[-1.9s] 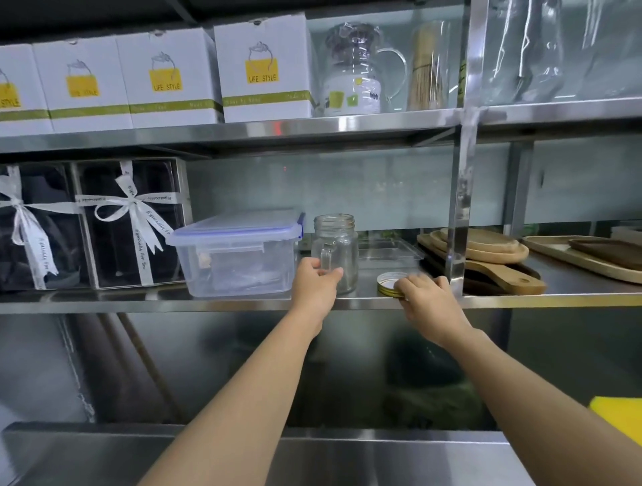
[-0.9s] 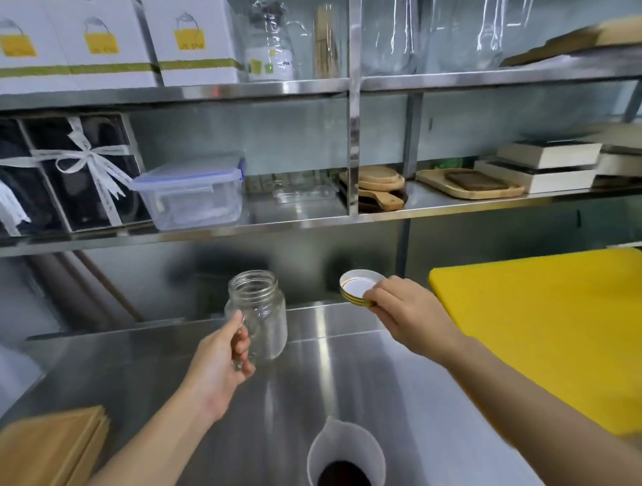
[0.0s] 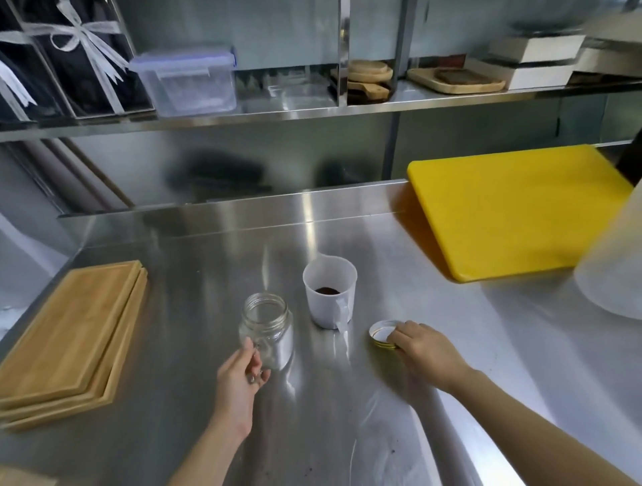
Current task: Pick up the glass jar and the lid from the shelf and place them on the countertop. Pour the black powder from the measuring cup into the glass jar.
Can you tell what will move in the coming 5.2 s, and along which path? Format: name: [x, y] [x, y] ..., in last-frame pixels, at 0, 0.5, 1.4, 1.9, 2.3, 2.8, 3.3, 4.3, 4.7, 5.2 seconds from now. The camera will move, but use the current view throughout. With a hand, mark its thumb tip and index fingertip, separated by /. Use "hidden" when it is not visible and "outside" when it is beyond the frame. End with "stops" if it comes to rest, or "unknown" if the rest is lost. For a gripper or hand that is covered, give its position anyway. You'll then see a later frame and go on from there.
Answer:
glass jar with handle: [267, 333] [265, 338] [261, 339] [262, 345] [264, 352] [264, 354] stops
gold metal jar lid: [386, 335] [385, 348] [382, 353] stops
translucent plastic measuring cup: [330, 292] [330, 292] [345, 295] [345, 272] [317, 268] [302, 276] [292, 279] [284, 289] stops
left hand: [252, 338]/[257, 360] [254, 345]/[267, 375] [255, 346]/[264, 382] [252, 351]/[249, 391] [254, 355]/[247, 396] stops
right hand: [398, 357]/[385, 340] [389, 350]/[386, 342] [344, 275]/[350, 295] [332, 239]/[333, 239] [278, 245]/[269, 245] [252, 256]/[251, 255] [236, 264]/[235, 265] [231, 289]/[235, 290] [234, 290]/[236, 292] [233, 292]/[238, 294]

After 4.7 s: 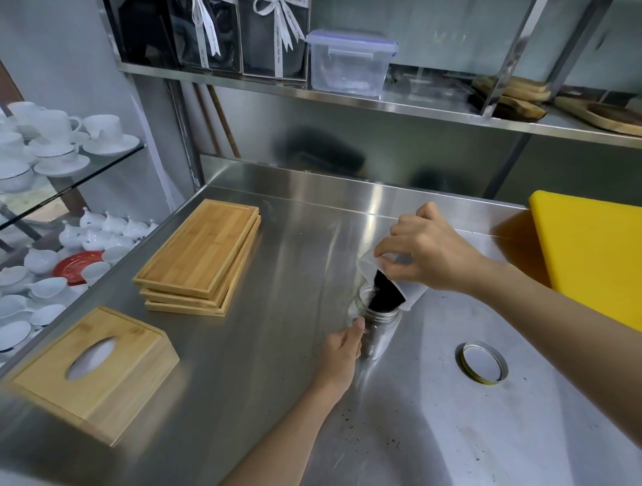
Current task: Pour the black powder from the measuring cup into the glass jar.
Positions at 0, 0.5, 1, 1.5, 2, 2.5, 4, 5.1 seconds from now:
translucent plastic measuring cup: [394, 273] [394, 273] [392, 271] [392, 270] [396, 261] [395, 263] [394, 258] [406, 269]
right hand: [384, 252]/[382, 254] [383, 253]/[384, 257] [381, 251]/[387, 261] [381, 251]/[386, 261] [381, 250]/[386, 258] [381, 251]/[386, 260] [377, 256]/[385, 262] [399, 257]/[400, 255]

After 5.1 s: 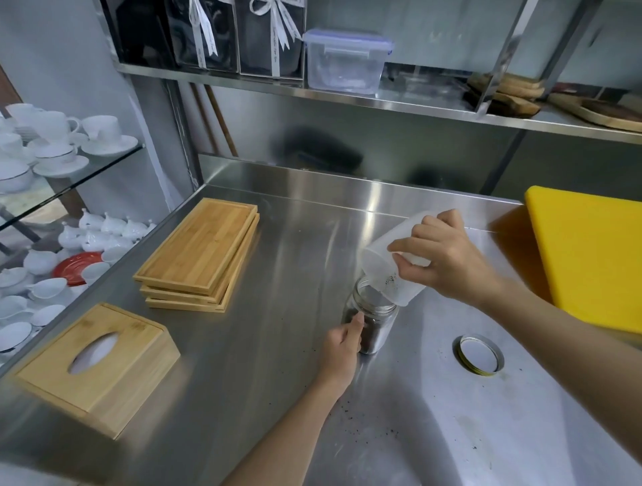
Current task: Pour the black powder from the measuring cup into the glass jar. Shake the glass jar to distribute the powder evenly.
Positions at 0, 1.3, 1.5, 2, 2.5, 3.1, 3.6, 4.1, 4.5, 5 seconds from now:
glass jar with handle: [371, 316] [371, 313] [369, 314] [376, 321] [383, 308] [405, 316] [379, 314] [371, 292] [397, 313] [396, 337]
translucent plastic measuring cup: [401, 261] [435, 285] [442, 279] stops
left hand: [362, 315]/[352, 349] [360, 313]/[356, 342] [339, 298]/[339, 296] [365, 304]/[370, 302] [321, 246]/[330, 240] [396, 273]/[405, 288] [396, 289]/[414, 297] [375, 268]/[393, 281] [388, 287]/[418, 301] [378, 297]/[413, 317]
right hand: [394, 249]/[396, 247] [449, 287]/[451, 279] [389, 328]/[399, 288] [358, 338]/[381, 293] [372, 335]/[389, 281] [384, 339]/[406, 278] [420, 303]/[400, 272] [451, 249]/[422, 263] [425, 285]/[398, 287] [418, 307]/[394, 310]

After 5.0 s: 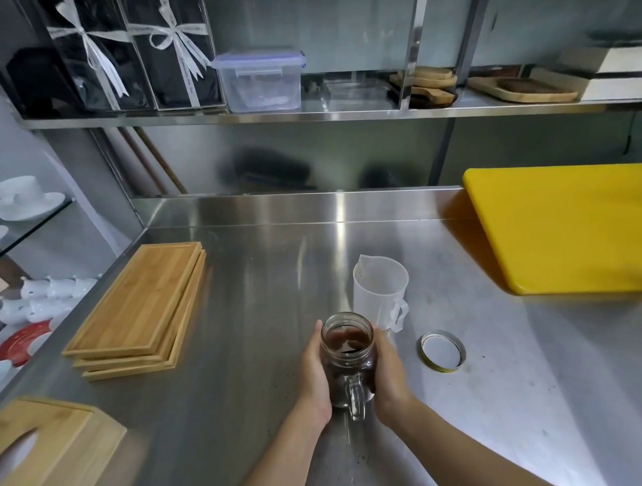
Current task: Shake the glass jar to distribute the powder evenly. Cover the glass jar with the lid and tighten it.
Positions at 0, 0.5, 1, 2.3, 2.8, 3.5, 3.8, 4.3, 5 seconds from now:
glass jar with handle: [348, 359] [350, 367] [348, 369] [349, 369] [350, 375] stops
gold metal jar lid: [441, 352] [441, 352] [441, 352] [397, 295] [363, 329] [348, 345] [348, 347] stops
left hand: [325, 321]/[363, 333] [331, 326]/[347, 338] [332, 326]/[346, 341] [331, 329]/[345, 339] [333, 332]/[347, 340] [371, 395]/[340, 334] [375, 406]/[333, 331] stops
right hand: [365, 323]/[340, 332] [365, 329]/[338, 340] [406, 333]/[401, 339] [376, 309]/[386, 274] [355, 354]/[366, 322] [348, 369]/[322, 316] [357, 370]/[316, 324] [364, 360]/[313, 331] [331, 369]/[330, 319]

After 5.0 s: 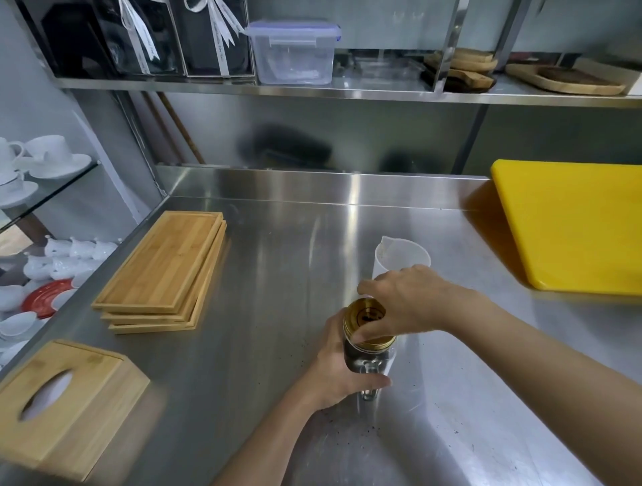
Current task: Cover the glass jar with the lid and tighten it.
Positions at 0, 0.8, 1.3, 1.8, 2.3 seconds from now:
left hand: [392, 379]/[357, 308] [392, 381]/[356, 307] [378, 380]/[366, 309] [395, 384]/[373, 321] [407, 368]/[371, 312]
right hand: [352, 340]/[352, 293] [361, 343]/[351, 299] [365, 352]/[347, 312] [353, 347]/[358, 317] [346, 332]/[371, 318]

